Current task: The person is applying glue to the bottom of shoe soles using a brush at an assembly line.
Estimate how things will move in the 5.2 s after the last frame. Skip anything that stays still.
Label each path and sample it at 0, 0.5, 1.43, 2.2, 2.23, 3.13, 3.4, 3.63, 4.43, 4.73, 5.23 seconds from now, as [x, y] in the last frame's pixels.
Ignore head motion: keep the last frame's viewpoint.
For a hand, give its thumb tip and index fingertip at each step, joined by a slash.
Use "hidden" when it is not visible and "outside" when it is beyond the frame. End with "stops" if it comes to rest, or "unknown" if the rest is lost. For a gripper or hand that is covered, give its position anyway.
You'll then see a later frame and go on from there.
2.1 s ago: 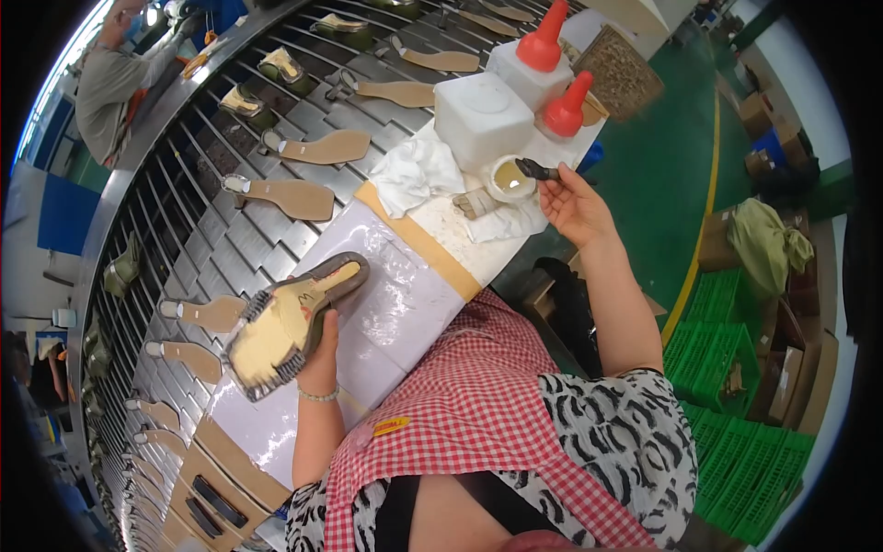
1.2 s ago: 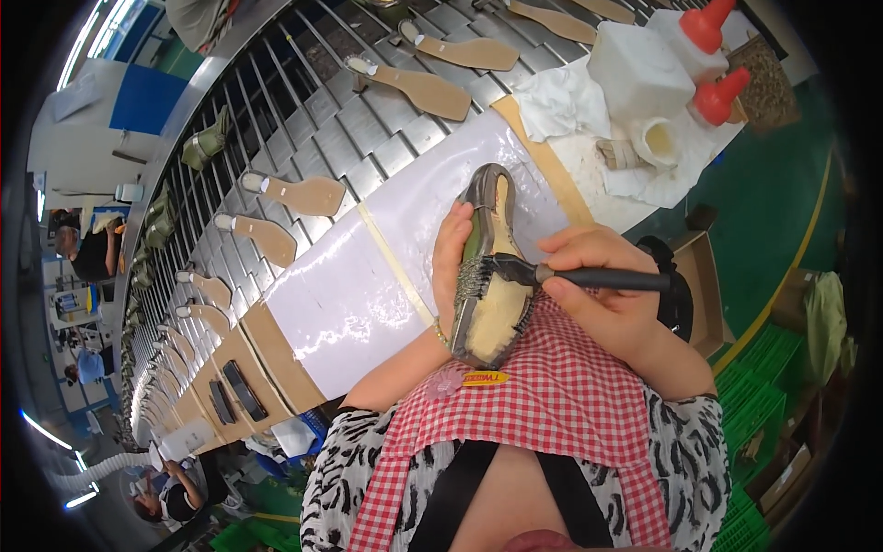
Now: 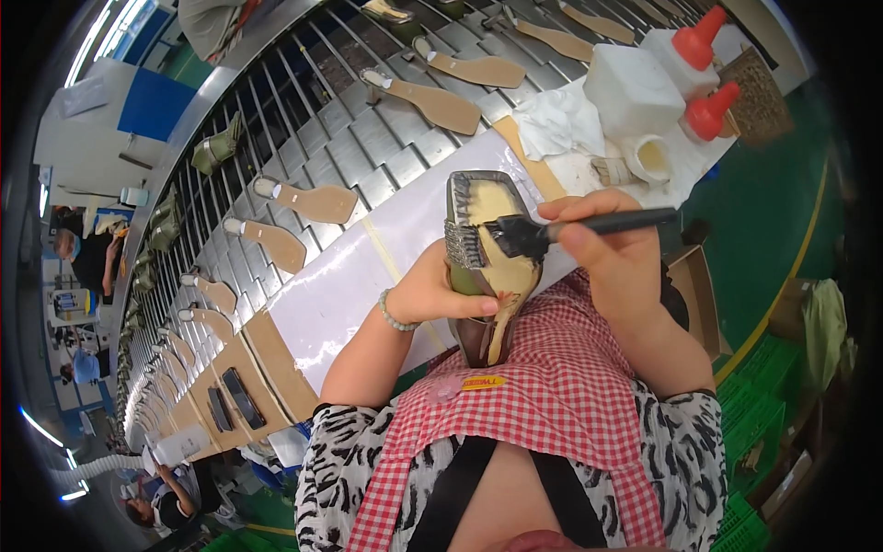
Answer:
black glue brush: [579, 228] [576, 286] [701, 168] [673, 167] [671, 166] [573, 292] [572, 319] [569, 329] [601, 288] [600, 235] [560, 248]
metallic shoe on green last: [488, 262] [498, 272] [463, 260] [424, 255] [424, 255] [490, 264] [491, 269] [494, 271] [449, 241] [425, 289] [447, 309]
left hand: [495, 305]/[507, 250] [504, 319]/[517, 269] [454, 277]/[470, 246] [383, 246]/[425, 229] [382, 244]/[425, 228] [475, 236]/[495, 224] [478, 241]/[497, 230] [481, 242]/[501, 233] [426, 230]/[447, 213] [463, 296]/[423, 249] [484, 328]/[432, 280]
right hand: [567, 236]/[569, 210] [546, 289]/[558, 269] [685, 169]/[693, 161] [695, 169]/[686, 173] [694, 167]/[684, 175] [551, 312]/[554, 289] [544, 331]/[552, 312] [545, 349]/[547, 332] [591, 306]/[592, 278] [589, 238]/[590, 222] [532, 255]/[537, 241]

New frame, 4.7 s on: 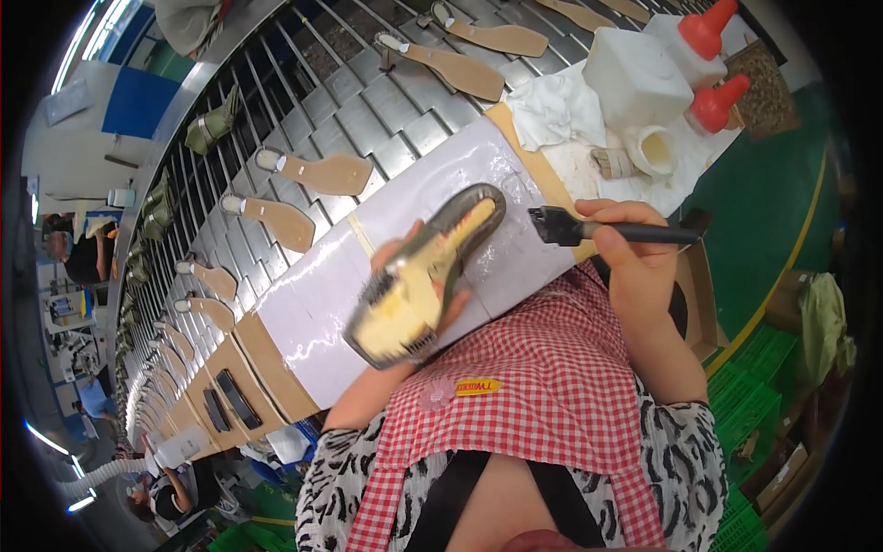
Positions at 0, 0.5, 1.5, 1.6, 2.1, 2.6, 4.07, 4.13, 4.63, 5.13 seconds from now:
black glue brush: [611, 230] [566, 241] [596, 229] [605, 223] [614, 178] [588, 146] [687, 168] [684, 167] [701, 182] [671, 175]
metallic shoe on green last: [422, 279] [446, 300] [384, 232] [360, 199] [306, 12] [334, 17] stops
metallic shoe on green last: [211, 124] [211, 124] [211, 124] [211, 124] [211, 124] [207, 115] [358, 296] [353, 299] [310, 280] [344, 294]
left hand: [462, 286]/[419, 237] [484, 320]/[429, 272] [359, 255]/[367, 215] [319, 192]/[342, 167] [311, 24]/[301, 8] [215, 97]/[234, 96] [397, 310]/[366, 242] [385, 308]/[339, 242] [313, 300]/[316, 238] [412, 280]/[369, 239]
right hand: [599, 233]/[601, 215] [536, 247]/[541, 232] [569, 241]/[573, 219] [582, 233]/[586, 216] [596, 187]/[607, 168] [571, 154]/[583, 139] [679, 179]/[688, 166] [676, 182]/[684, 170] [696, 183]/[697, 172] [700, 179]/[689, 192]

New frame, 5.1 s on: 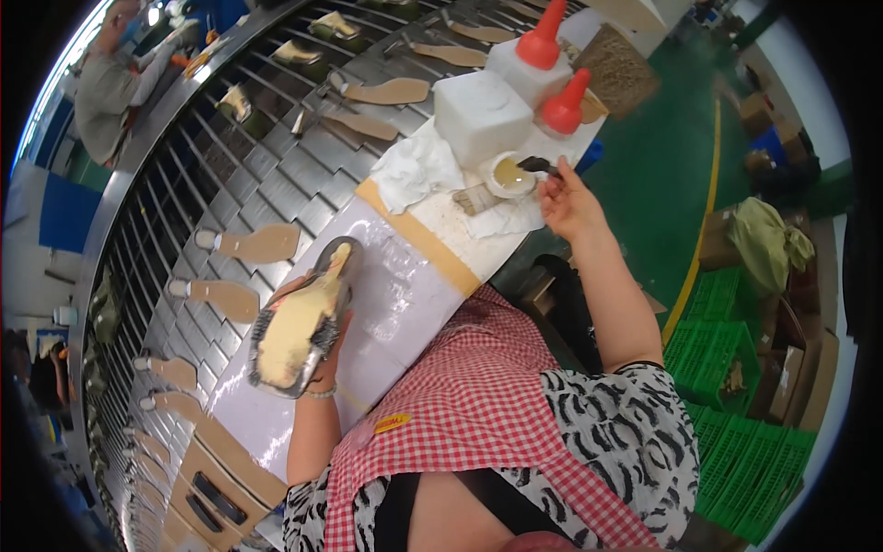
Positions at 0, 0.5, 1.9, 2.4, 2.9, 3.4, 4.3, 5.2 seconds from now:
black glue brush: [541, 167] [474, 286] [448, 257] [439, 332] [481, 265] [417, 244] [422, 285] [398, 292]
metallic shoe on green last: [304, 320] [380, 324] [332, 326] [375, 320] [358, 317] [318, 347] [330, 356] [335, 349]
left hand: [353, 309]/[312, 279] [399, 312]/[354, 290] [325, 362]/[363, 285] [374, 385]/[399, 307] [346, 365]/[383, 291] [260, 343]/[368, 285] [350, 337]/[326, 302] [334, 311]/[331, 309]
right hand: [565, 160]/[561, 174] [470, 296]/[463, 273] [455, 256]/[441, 246] [421, 348]/[415, 330] [456, 295]/[454, 268] [401, 266]/[395, 247] [414, 286]/[400, 272] [397, 282]/[390, 287]

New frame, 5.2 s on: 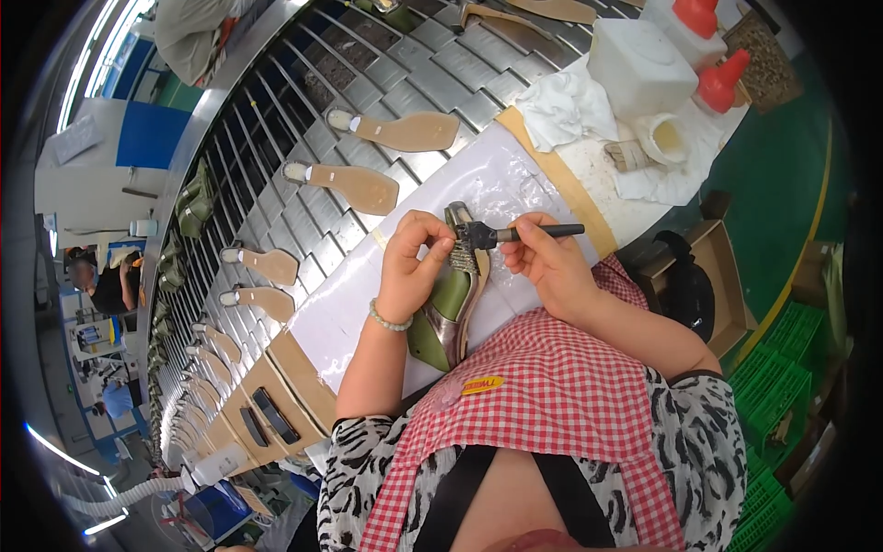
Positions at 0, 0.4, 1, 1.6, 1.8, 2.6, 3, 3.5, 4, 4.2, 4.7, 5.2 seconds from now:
black glue brush: [524, 233] [539, 233] [521, 261] [512, 253] [530, 243] [672, 136] [699, 149] [667, 144] [591, 269] [561, 291] [561, 324] [561, 321]
metallic shoe on green last: [450, 287] [453, 287] [453, 288] [442, 289] [445, 290] [429, 270] [423, 262] [433, 259] [487, 256] [489, 260] [493, 269] [495, 270]
left hand: [449, 242]/[447, 239] [444, 252]/[449, 239] [440, 262]/[448, 240] [451, 327]/[433, 267] [460, 317]/[433, 270] [363, 248]/[459, 231] [352, 249]/[454, 223] [361, 236]/[461, 219] [431, 226]/[497, 218] [447, 230]/[503, 226] [455, 234]/[508, 237] [456, 234]/[511, 235]
right hand: [526, 222]/[516, 226] [534, 232]/[530, 225] [511, 268]/[511, 255] [504, 265]/[502, 252] [526, 257]/[524, 240] [668, 146]/[673, 137] [700, 149]/[697, 139] [694, 146]/[685, 156] [585, 284]/[579, 261] [547, 310]/[542, 287] [541, 339]/[542, 321] [539, 336]/[542, 316]

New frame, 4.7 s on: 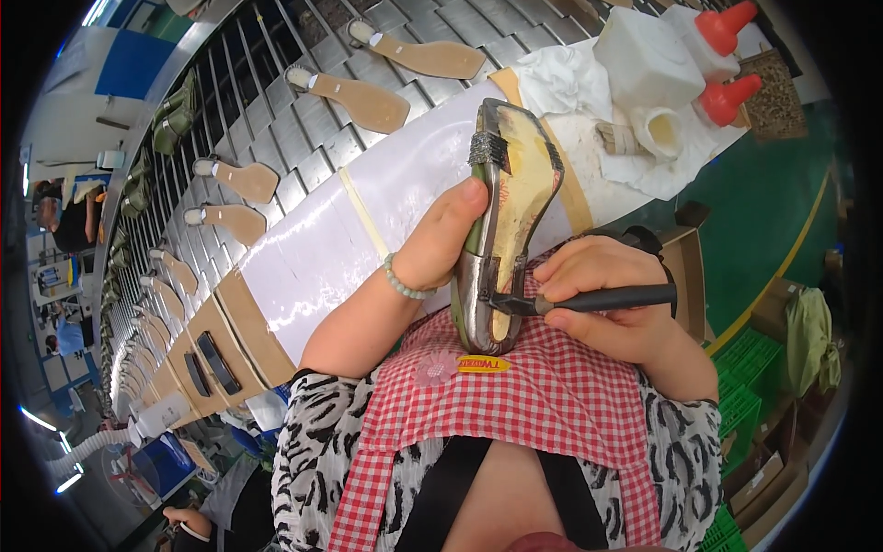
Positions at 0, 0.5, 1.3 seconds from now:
black glue brush: [579, 301] [582, 297] [592, 223]
metallic shoe on green last: [502, 224] [504, 226] [436, 266]
left hand: [470, 174]/[522, 193] [471, 175]/[525, 192] [491, 296]/[432, 227]
right hand: [553, 314]/[560, 294] [553, 310]/[563, 289] [568, 227]/[572, 208]

